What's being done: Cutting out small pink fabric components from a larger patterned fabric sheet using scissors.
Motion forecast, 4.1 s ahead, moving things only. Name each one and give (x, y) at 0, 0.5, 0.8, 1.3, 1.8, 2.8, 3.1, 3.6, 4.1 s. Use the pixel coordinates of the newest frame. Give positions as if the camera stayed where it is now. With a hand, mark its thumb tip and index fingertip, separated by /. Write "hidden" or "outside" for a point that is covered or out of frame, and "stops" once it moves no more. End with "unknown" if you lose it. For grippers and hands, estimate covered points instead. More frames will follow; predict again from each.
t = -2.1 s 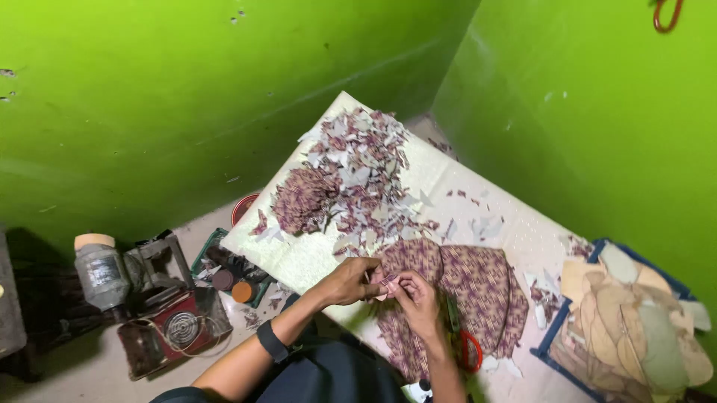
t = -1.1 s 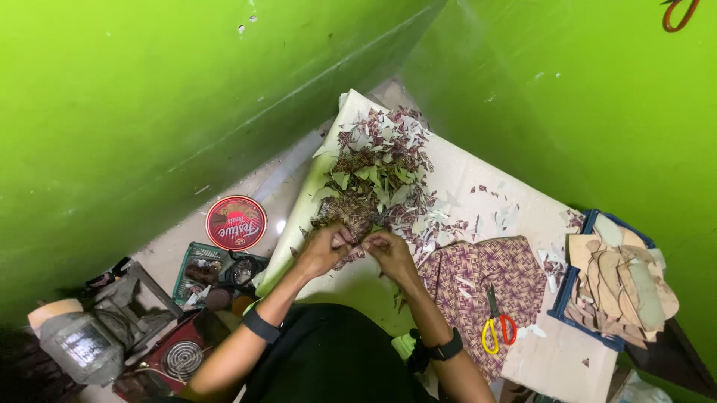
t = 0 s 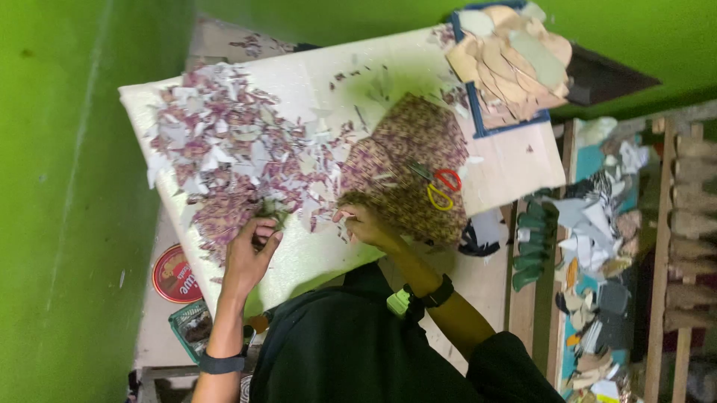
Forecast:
scissors with red and yellow handles: (436, 184) (436, 184) (436, 184) (429, 186) (424, 194) (462, 228) (454, 195) (448, 169) (454, 143)
large purple patterned fabric sheet: (406, 174) (406, 174) (406, 174) (406, 174) (406, 174) (406, 174) (391, 184) (419, 171) (442, 161)
small pink paper template: hidden (337, 223) (432, 202) (421, 202) (418, 246) (445, 250) (440, 219) hidden hidden
left hand: (279, 234)/(272, 223) (349, 222)/(344, 219) (430, 215)/(420, 207) (421, 212)/(414, 208) (410, 258)/(404, 255) (433, 254)/(423, 251) (375, 224)/(357, 230) (406, 150)/(404, 161) (432, 127)/(429, 129)
right hand: (348, 225)/(336, 222) (413, 211)/(408, 207) (430, 203)/(426, 200) (436, 199)/(433, 186) (426, 199)/(435, 185) (454, 249)/(457, 243) (448, 218)/(451, 213) (442, 188)/(442, 177) (447, 155)/(449, 150)

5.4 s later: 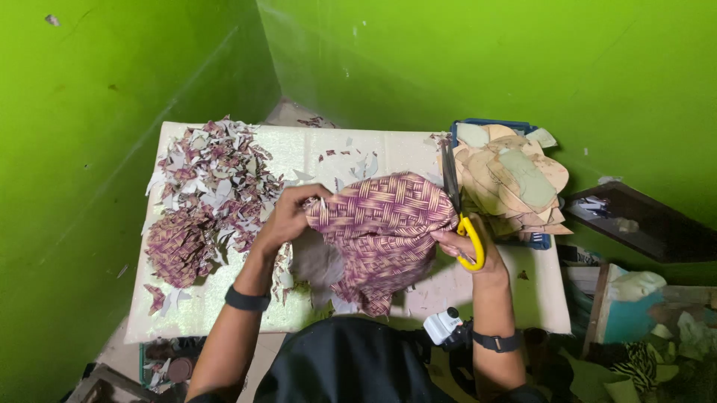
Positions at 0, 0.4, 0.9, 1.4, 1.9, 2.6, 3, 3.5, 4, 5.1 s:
scissors with red and yellow handles: (460, 213) (470, 193) (417, 191) (440, 189) (427, 199) (399, 211) (390, 217) (392, 211) (415, 203) (420, 208)
large purple patterned fabric sheet: (375, 233) (375, 218) (355, 229) (361, 230) (362, 233) (351, 230) (352, 223) (355, 221) (355, 216) (357, 222)
small pink paper template: hidden hidden hidden hidden hidden (376, 237) (369, 234) (370, 233) (378, 221) (381, 226)
left hand: (329, 209)/(334, 202) (291, 156)/(285, 150) (359, 237)/(348, 203) (351, 222)/(365, 227) (361, 217)/(371, 225) (349, 214)/(364, 216) (351, 212)/(365, 215) (363, 224)/(361, 212) (360, 217)/(355, 210) (367, 225)/(363, 213)
right hand: (435, 237)/(444, 237) (452, 210)/(451, 208) (403, 210)/(411, 215) (419, 204)/(425, 201) (410, 217)/(414, 209) (384, 231)/(390, 220) (388, 239)/(390, 222) (386, 234)/(389, 219) (394, 219)/(398, 216) (390, 221)/(404, 217)

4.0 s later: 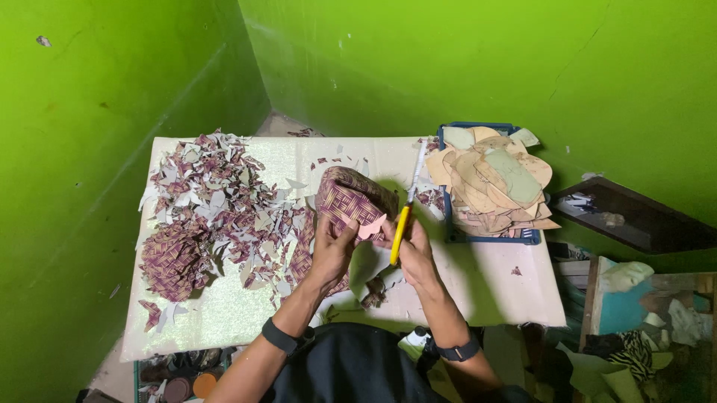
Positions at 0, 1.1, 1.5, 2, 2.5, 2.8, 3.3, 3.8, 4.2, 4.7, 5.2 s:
scissors with red and yellow handles: (407, 207) (412, 212) (412, 214) (416, 218) (410, 236) (391, 252) (368, 247) (368, 245) (366, 248) (350, 254) (316, 274)
large purple patterned fabric sheet: (350, 224) (352, 230) (352, 230) (354, 234) (343, 227) (350, 231) (353, 234) (355, 236) (355, 236) (333, 234) (289, 247)
small pink paper template: (372, 227) (375, 231) (371, 232) (370, 231) (345, 195) (339, 192) (335, 199) (340, 203) (337, 205) (317, 210) (276, 228)
left hand: (355, 224)/(349, 218) (362, 231)/(357, 220) (369, 236)/(360, 215) (371, 238)/(373, 230) (345, 204)/(343, 194) (341, 201)/(342, 200) (338, 207)/(337, 203) (344, 212)/(343, 204) (339, 213)/(338, 204) (317, 220)/(315, 210) (273, 236)/(273, 225)
right hand: (388, 224)/(391, 221) (384, 226)/(397, 221) (383, 228)/(397, 221) (392, 226)/(402, 226) (400, 249)/(398, 243) (388, 259)/(381, 265) (376, 260)/(365, 270) (380, 259)/(357, 258) (382, 263)/(363, 279) (358, 263)/(346, 279) (317, 286)/(318, 306)

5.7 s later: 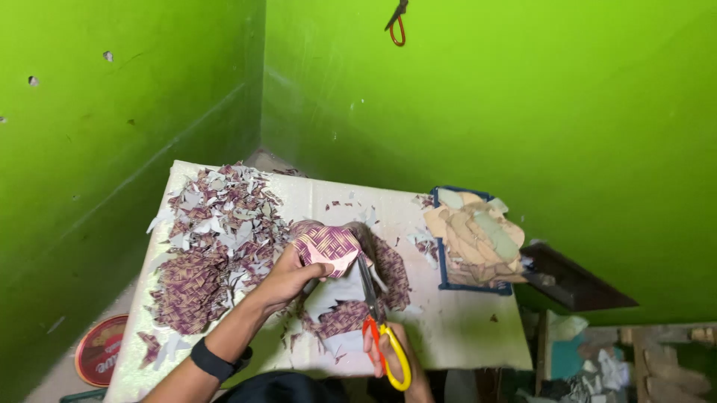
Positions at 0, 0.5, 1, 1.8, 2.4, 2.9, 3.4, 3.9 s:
scissors with red and yellow handles: (375, 320) (383, 316) (389, 313) (395, 348) (395, 346) (391, 339) stops
large purple patterned fabric sheet: (350, 274) (353, 267) (358, 273) (355, 292) (352, 293) (354, 297) (356, 291) (356, 285)
small pink paper template: (339, 263) (343, 258) (344, 274) (342, 319) (345, 317) (353, 317) (374, 311) (383, 306)
left hand: (330, 268)/(335, 248) (334, 264)/(336, 240) (334, 278)/(339, 248) (326, 312)/(335, 302) (328, 315)/(335, 307) (339, 320)/(349, 311) (366, 317)/(374, 292) (380, 316)/(387, 296)

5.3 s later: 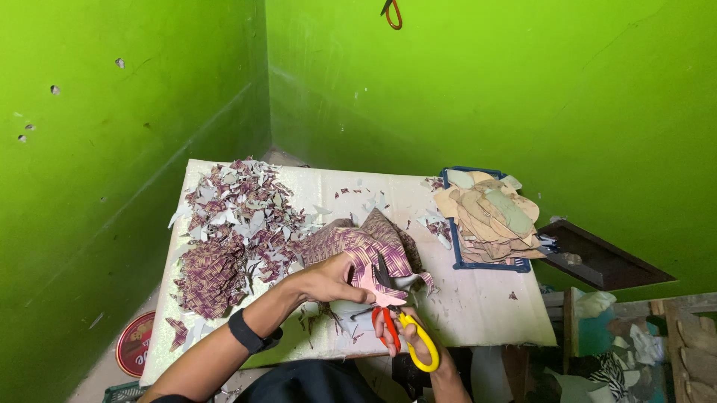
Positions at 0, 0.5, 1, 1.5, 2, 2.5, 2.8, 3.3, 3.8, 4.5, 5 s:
scissors with red and yellow handles: (393, 310) (391, 311) (391, 310) (393, 312) (400, 314) (404, 312) (404, 309) (400, 303) (389, 289) (405, 228) (411, 241)
large purple patterned fabric sheet: (362, 257) (361, 257) (362, 257) (362, 257) (362, 257) (365, 261) (365, 260) (368, 262) (366, 260) (352, 270) (359, 266)
small pink paper template: (380, 292) (377, 290) (381, 293) (380, 298) (372, 300) (356, 308) (351, 312) (338, 313) (341, 294) (334, 266) (329, 244)
left hand: (371, 299)/(381, 275) (367, 299)/(373, 282) (374, 300)/(375, 277) (373, 308)/(376, 292) (364, 307)/(374, 293) (343, 314)/(355, 307) (341, 317)/(374, 300) (327, 312)/(361, 308) (334, 291)/(352, 291) (319, 259)/(343, 249) (325, 255)/(329, 211)
right hand: (415, 329)/(383, 324) (405, 331)/(388, 341) (413, 328)/(384, 320) (415, 334)/(386, 335) (417, 332)/(396, 343) (435, 328)/(404, 338) (427, 327)/(412, 334) (434, 313)/(412, 326) (409, 292)/(378, 309) (422, 231)/(394, 250) (388, 257)/(386, 260)

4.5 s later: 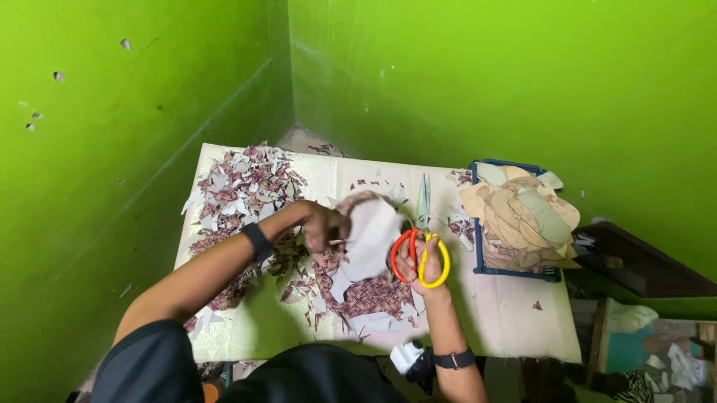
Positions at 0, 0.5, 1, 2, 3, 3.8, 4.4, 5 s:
scissors with red and yellow handles: (422, 234) (425, 254) (416, 295) (499, 345) (579, 319) (576, 291) (564, 285) (553, 285)
small pink paper template: (337, 278) (330, 256) (352, 299) (436, 348) (534, 329) (532, 303) (527, 296) (517, 286)
small purple patterned fabric cutout: hidden (316, 245) (344, 291) (434, 343) (530, 332) (527, 307) (524, 296) (514, 286)
left hand: (328, 261)/(354, 251) (325, 268)/(333, 220) (354, 314)/(346, 257) (431, 356)/(435, 327) (530, 334)/(531, 321) (531, 309)/(530, 301) (522, 296)/(519, 292) (523, 294)/(514, 289)
right hand: (440, 239)/(408, 257) (398, 269)/(396, 271) (376, 301)/(393, 300) (449, 346)/(470, 345) (539, 337)/(553, 326) (537, 304)/(551, 296) (529, 295)/(548, 292) (522, 290)/(539, 288)

